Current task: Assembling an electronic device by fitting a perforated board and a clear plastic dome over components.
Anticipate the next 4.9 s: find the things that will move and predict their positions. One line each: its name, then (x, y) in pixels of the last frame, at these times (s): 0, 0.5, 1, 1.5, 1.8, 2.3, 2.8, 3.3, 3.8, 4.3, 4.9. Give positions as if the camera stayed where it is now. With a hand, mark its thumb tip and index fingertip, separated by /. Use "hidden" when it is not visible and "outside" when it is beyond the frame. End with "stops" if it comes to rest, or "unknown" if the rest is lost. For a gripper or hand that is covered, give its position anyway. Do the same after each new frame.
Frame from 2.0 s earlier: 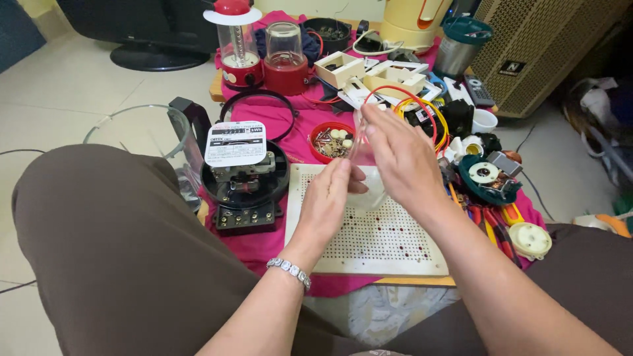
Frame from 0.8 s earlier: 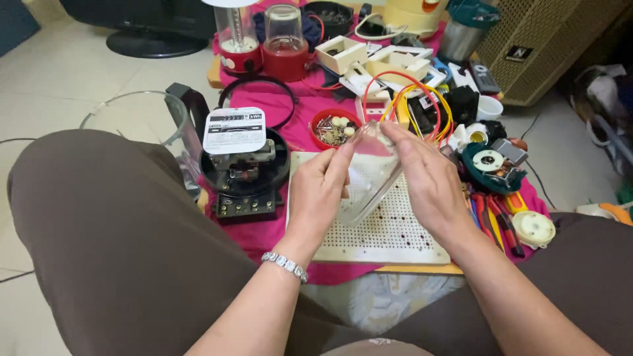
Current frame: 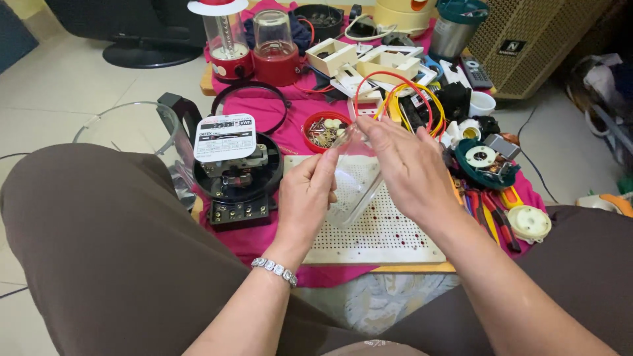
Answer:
clear glass dome cover: (354, 176) (356, 175) (340, 164) (335, 169) (336, 171) (336, 174) (342, 173) (348, 182) (358, 180) (365, 194) (356, 160)
small grayish wipe: hidden hidden hidden hidden hidden hidden (323, 172) (382, 169) (427, 166) (418, 158) hidden
left hand: (334, 151)/(335, 187) (317, 149)/(325, 185) (267, 149)/(297, 159) (282, 165)/(296, 169) (285, 157)/(306, 164) (284, 156)/(307, 168) (285, 161)/(302, 177) (289, 158)/(309, 175) (397, 214)/(381, 216) (338, 189)/(320, 170) (355, 170)/(375, 134)
right hand: (376, 126)/(352, 119) (415, 125)/(371, 141) (402, 166)/(379, 165) (319, 232)/(341, 167) (357, 166)/(345, 136) (353, 147)/(330, 128) (337, 181)/(326, 152) (382, 165)/(378, 149) (434, 171)/(438, 163) (429, 161)/(428, 148) (364, 171)/(356, 167)

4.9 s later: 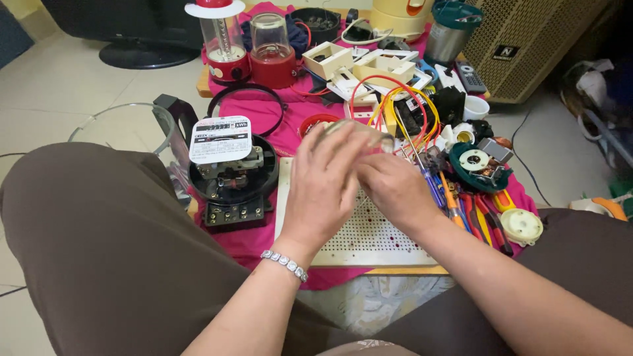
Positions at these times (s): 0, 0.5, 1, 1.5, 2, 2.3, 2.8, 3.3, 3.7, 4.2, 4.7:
clear glass dome cover: (351, 161) (357, 166) (357, 164) (355, 163) (363, 163) (362, 161) (362, 155) (362, 154) (362, 155) (353, 164) (346, 158)
left hand: (351, 171)/(369, 135) (360, 166)/(367, 134) (353, 175)/(357, 141) (352, 177)/(355, 143) (350, 177)/(356, 143) (350, 176)/(355, 142) (349, 176)/(351, 140) (349, 178)/(353, 143) (348, 177)/(351, 142) (365, 174)/(350, 133) (348, 162)/(338, 123)
right hand: (360, 172)/(352, 169) (357, 244)/(329, 205) (333, 208)/(329, 208) (351, 232)/(319, 204) (393, 246)/(348, 204) (381, 246)/(344, 201) (357, 200)/(333, 188) (344, 178)/(333, 182) (361, 202)/(337, 175) (351, 236)/(332, 208) (313, 230)/(331, 181)

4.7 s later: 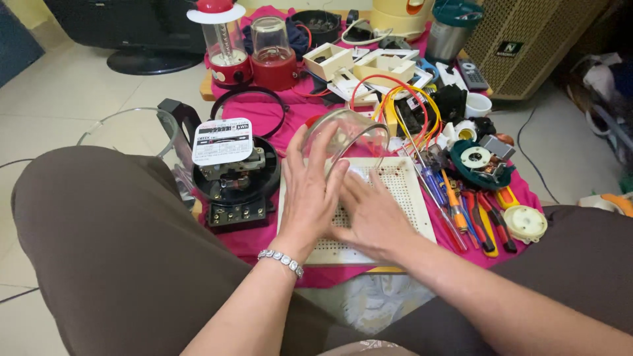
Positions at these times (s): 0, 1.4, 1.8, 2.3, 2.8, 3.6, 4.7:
left hand: (347, 160)/(336, 121) (352, 166)/(348, 122) (337, 150)/(333, 117) (340, 155)/(335, 122) (336, 153)/(332, 120) (344, 157)/(344, 124) (347, 158)/(349, 127)
right hand: (313, 228)/(331, 180) (318, 255)/(330, 200) (302, 249)/(318, 192) (298, 226)/(312, 187) (299, 231)/(312, 193) (310, 227)/(314, 199) (362, 192)/(358, 185)

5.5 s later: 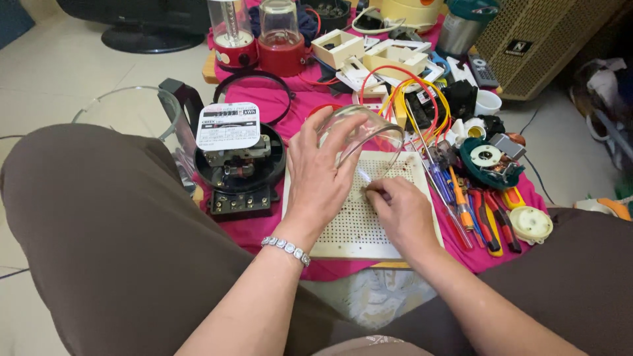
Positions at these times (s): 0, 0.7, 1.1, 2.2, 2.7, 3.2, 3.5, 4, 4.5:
right hand: (371, 196)/(371, 192) (357, 194)/(357, 191) (379, 179)/(380, 177) (382, 181)/(383, 175) (364, 184)/(366, 180) (344, 196)/(345, 208) (359, 192)/(353, 189) (356, 170)/(350, 163) (347, 169)/(334, 170)

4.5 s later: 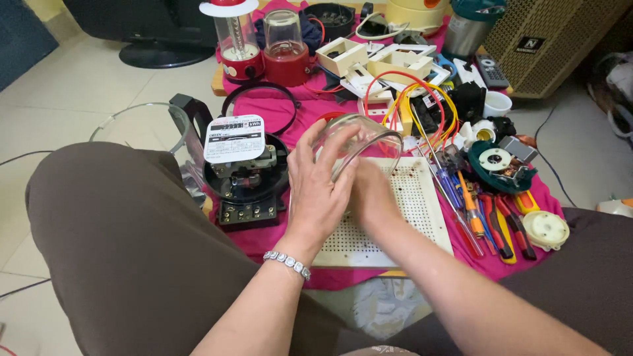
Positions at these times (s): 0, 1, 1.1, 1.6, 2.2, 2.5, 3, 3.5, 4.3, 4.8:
left hand: (357, 163)/(357, 129) (371, 169)/(348, 138) (372, 163)/(350, 129) (364, 157)/(348, 115) (366, 160)/(353, 119) (367, 162)/(354, 121) (367, 160)/(356, 120) (364, 161)/(349, 121) (366, 150)/(357, 111) (368, 162)/(361, 122)
right hand: (350, 175)/(337, 176) (337, 180)/(339, 182) (337, 175)/(339, 178) (335, 188)/(333, 188) (366, 223)/(344, 204) (388, 212)/(361, 189) (378, 221)/(349, 198) (347, 204)/(332, 202) (355, 189)/(352, 188) (365, 231)/(347, 215)

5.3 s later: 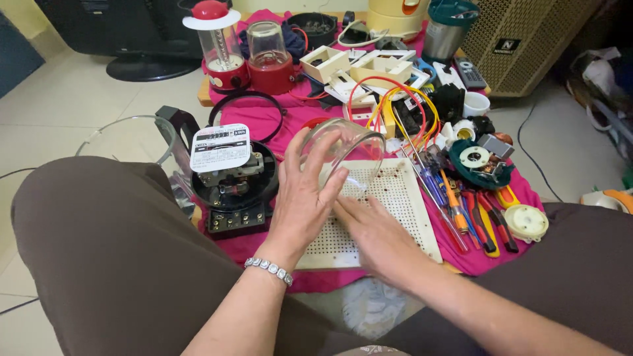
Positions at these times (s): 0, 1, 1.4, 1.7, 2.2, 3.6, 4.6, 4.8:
left hand: (348, 171)/(338, 132) (353, 176)/(345, 136) (351, 175)/(343, 134) (350, 176)/(342, 133) (350, 172)/(334, 133) (349, 171)/(347, 141) stops
right hand: (375, 232)/(333, 201) (374, 231)/(337, 201) (341, 182)/(335, 187) (345, 171)/(333, 184) (315, 199)/(311, 178) (346, 243)/(323, 207) (347, 246)/(324, 199) (356, 245)/(339, 195)

